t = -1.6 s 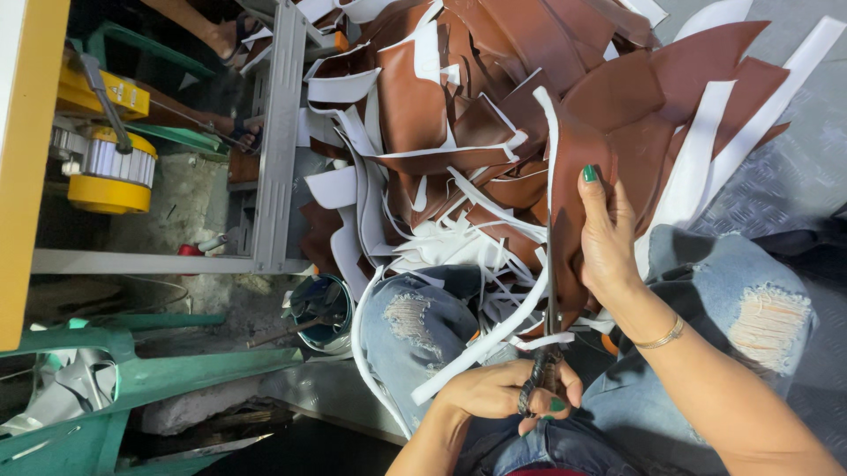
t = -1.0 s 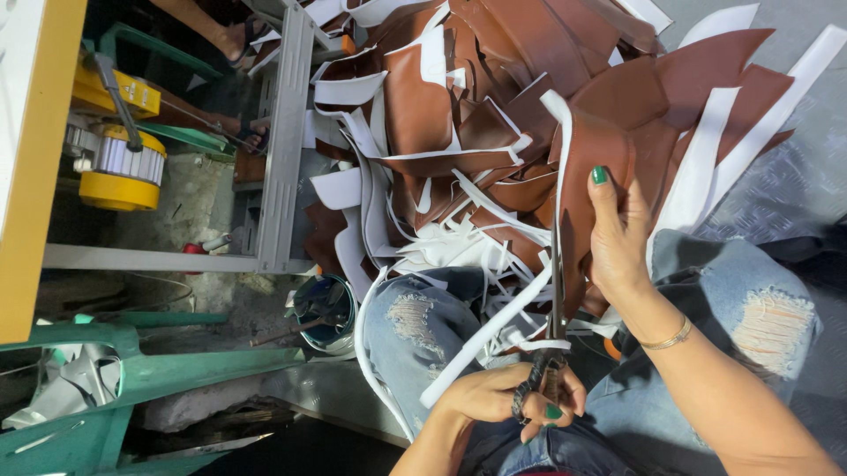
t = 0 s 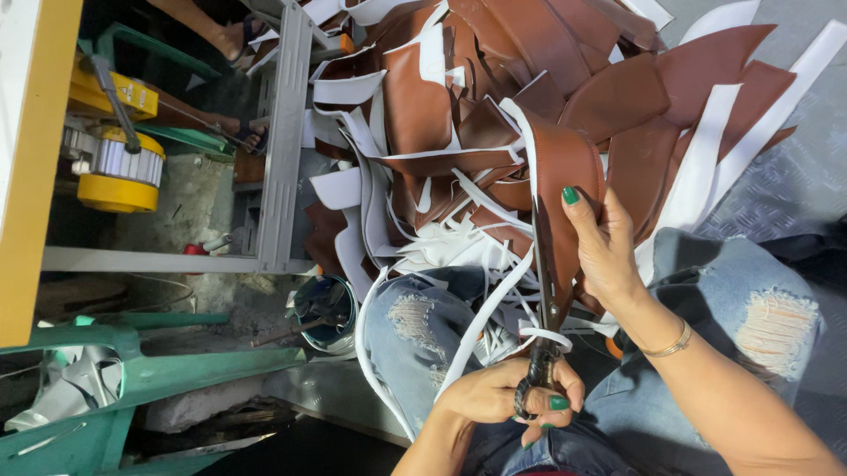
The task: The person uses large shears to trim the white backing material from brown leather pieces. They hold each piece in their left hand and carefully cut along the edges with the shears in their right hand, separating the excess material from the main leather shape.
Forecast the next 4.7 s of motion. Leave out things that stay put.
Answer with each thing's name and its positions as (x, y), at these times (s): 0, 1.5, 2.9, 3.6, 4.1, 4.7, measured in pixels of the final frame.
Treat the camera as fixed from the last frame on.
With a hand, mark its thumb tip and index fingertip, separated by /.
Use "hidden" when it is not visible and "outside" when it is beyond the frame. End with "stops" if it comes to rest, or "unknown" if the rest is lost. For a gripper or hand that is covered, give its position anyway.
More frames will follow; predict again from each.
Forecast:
large black-handled shears: (545, 321) (533, 316) (543, 317) (542, 313) (534, 305) (520, 303)
long brown leather strip with white backing: (566, 212) (552, 209) (552, 189) (548, 186) (536, 193) (523, 203)
left hand: (553, 407)/(567, 407) (541, 396)/(560, 385) (541, 399)/(557, 389) (553, 401)/(569, 398) (546, 381)/(567, 379) (535, 373)/(559, 363)
right hand: (568, 198)/(562, 177) (561, 195)/(553, 190) (574, 187)/(566, 194) (566, 196)/(564, 208) (554, 212)/(554, 221) (547, 223)/(540, 218)

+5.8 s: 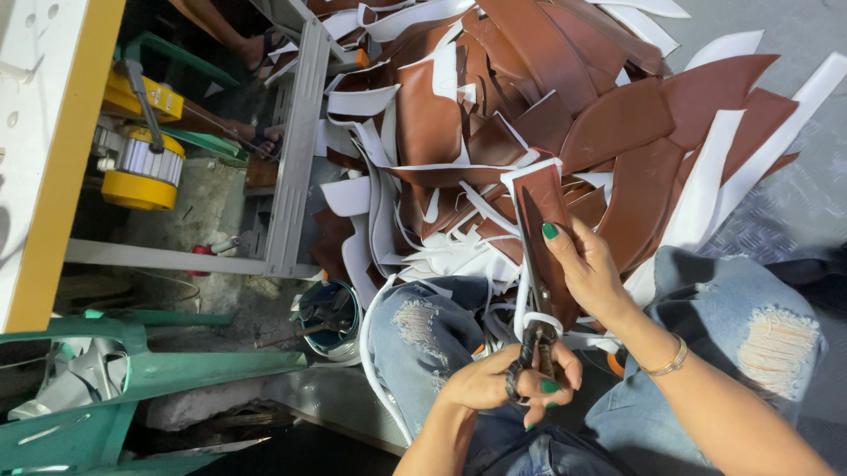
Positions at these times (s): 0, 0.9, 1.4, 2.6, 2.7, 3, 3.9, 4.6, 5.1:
large black-handled shears: (539, 304) (526, 295) (510, 290) (528, 351) (530, 351) (530, 345) (480, 300) (455, 218) (506, 267)
long brown leather strip with white backing: (548, 245) (538, 250) (527, 253) (580, 256) (582, 249) (579, 272) (575, 286) (558, 212) (584, 222)
left hand: (549, 394)/(572, 387) (544, 377)/(568, 375) (531, 368)/(553, 364) (509, 450)/(545, 442) (511, 451)/(545, 446) (510, 446)/(549, 444) (517, 363)/(532, 367) (523, 235)/(533, 246) (561, 286)/(562, 302)
right hand: (553, 231)/(539, 224) (539, 250)/(524, 241) (528, 265)/(517, 257) (575, 254)/(569, 259) (575, 249)/(573, 256) (573, 276)/(571, 275) (570, 294)/(562, 290) (581, 213)/(559, 198) (570, 207)/(563, 192)

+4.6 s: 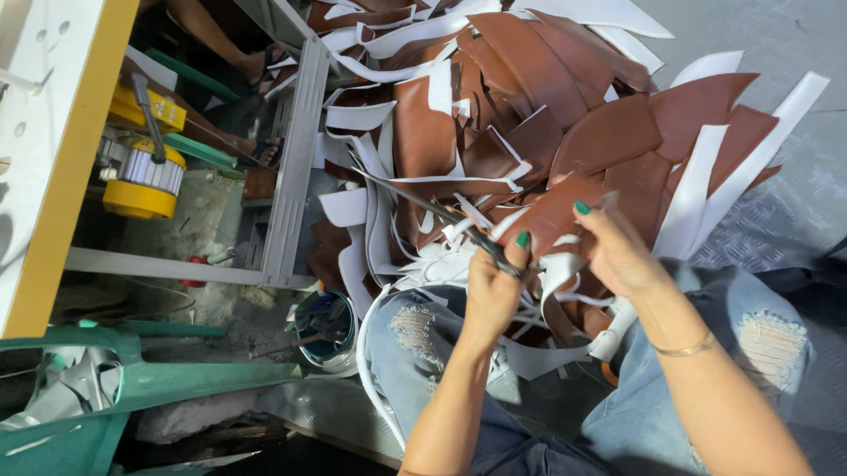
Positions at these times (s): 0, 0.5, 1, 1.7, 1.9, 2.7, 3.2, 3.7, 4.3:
large black-handled shears: (457, 222) (504, 271) (552, 346) (554, 341) (554, 342) (549, 324) (551, 365) (558, 354) (554, 351)
long brown leather strip with white backing: (556, 218) (580, 229) (599, 218) (590, 225) (589, 225) (567, 243) (604, 242) (596, 247) (591, 246)
left hand: (522, 239)/(532, 251) (558, 290)/(559, 306) (554, 444)/(574, 441) (548, 431)/(574, 425) (545, 436)/(572, 430) (559, 422)/(572, 421) (547, 435)/(562, 437) (542, 445)/(561, 450) (537, 450)/(559, 457)
right hand: (577, 219)/(556, 205) (567, 213)/(560, 200) (615, 184)/(601, 175) (596, 200)/(587, 181) (593, 202)/(584, 186) (567, 224)/(558, 223) (641, 173)/(602, 174) (604, 185)/(594, 174) (594, 196)/(593, 171)

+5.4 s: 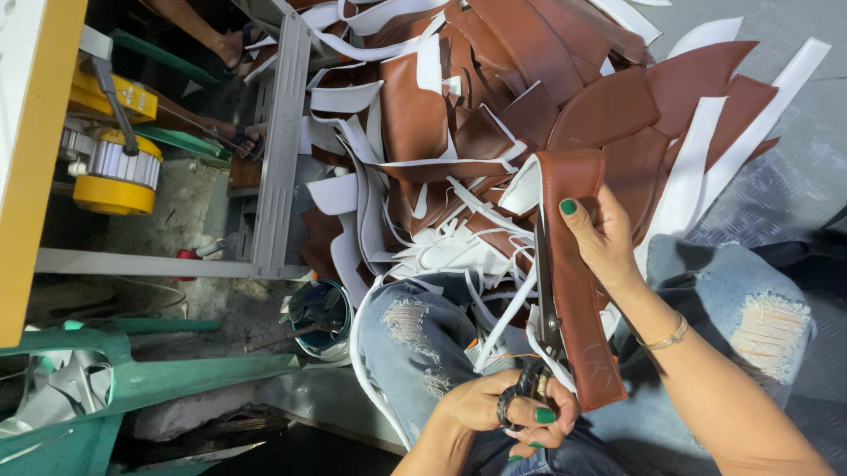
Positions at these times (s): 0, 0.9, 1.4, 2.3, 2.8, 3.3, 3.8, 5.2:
large black-handled shears: (548, 328) (553, 346) (557, 343) (548, 322) (546, 333) (558, 340) (556, 329) (544, 323)
long brown leather strip with white backing: (569, 245) (579, 247) (584, 247) (567, 252) (583, 228) (584, 221) (580, 214) (573, 213)
left hand: (541, 419)/(558, 432) (532, 441)/(558, 447) (553, 436)/(564, 444) (549, 413)/(568, 418) (539, 418)/(558, 414) (544, 424)/(566, 429) (544, 417)/(572, 421) (543, 400)/(555, 397)
right hand: (573, 200)/(563, 175) (593, 176)/(577, 171) (599, 176)/(583, 170) (577, 200)/(565, 199) (607, 166)/(573, 167) (607, 178)/(589, 169) (604, 185)/(589, 187) (591, 182)/(577, 168)

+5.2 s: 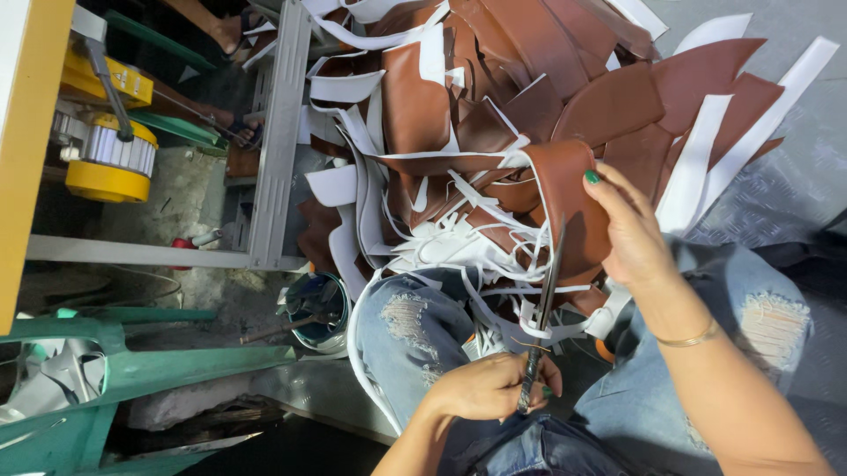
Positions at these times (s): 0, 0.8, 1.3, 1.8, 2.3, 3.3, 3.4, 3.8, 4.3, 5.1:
long brown leather strip with white backing: (574, 212) (574, 220) (576, 218) (588, 239) (585, 185) (587, 205) (587, 205) (571, 210) (584, 213) (587, 191)
left hand: (540, 398)/(553, 395) (537, 399)/(543, 384) (549, 418)/(570, 412) (538, 418)/(547, 418) (540, 397)/(553, 385) (553, 408)/(569, 402) (553, 408)/(569, 407) (544, 406)/(574, 396) (545, 390)/(557, 377) (547, 396)/(561, 382)
right hand: (594, 180)/(580, 166) (600, 192)/(593, 178) (600, 196)/(594, 178) (634, 168)/(577, 176) (593, 183)/(583, 163) (599, 189)/(589, 168) (601, 187)/(588, 168) (580, 203)/(570, 183) (647, 176)/(596, 173) (600, 191)/(587, 173)

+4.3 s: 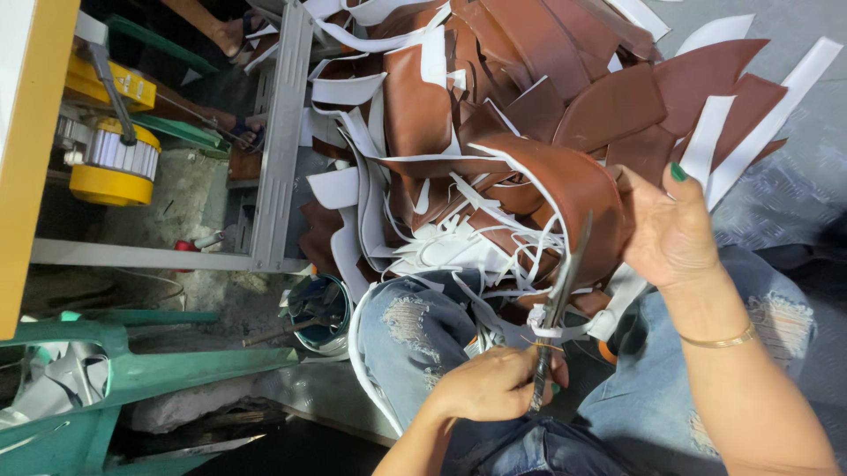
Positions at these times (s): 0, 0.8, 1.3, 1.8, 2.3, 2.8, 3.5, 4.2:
long brown leather strip with white backing: (582, 212) (585, 189) (593, 184) (587, 172) (574, 181) (593, 191) (603, 178) (572, 191)
left hand: (544, 390)/(556, 376) (546, 395)/(561, 381) (556, 404)/(573, 401) (553, 390)/(558, 368) (554, 389)/(574, 380) (529, 378)/(543, 363) (550, 409)/(571, 398) (541, 403)/(569, 396)
right hand: (646, 174)/(594, 171) (598, 190)/(585, 171) (605, 188)/(588, 179) (606, 202)/(593, 204) (590, 212)/(574, 199) (609, 183)/(589, 170) (601, 195)/(596, 171) (574, 206)/(568, 178)

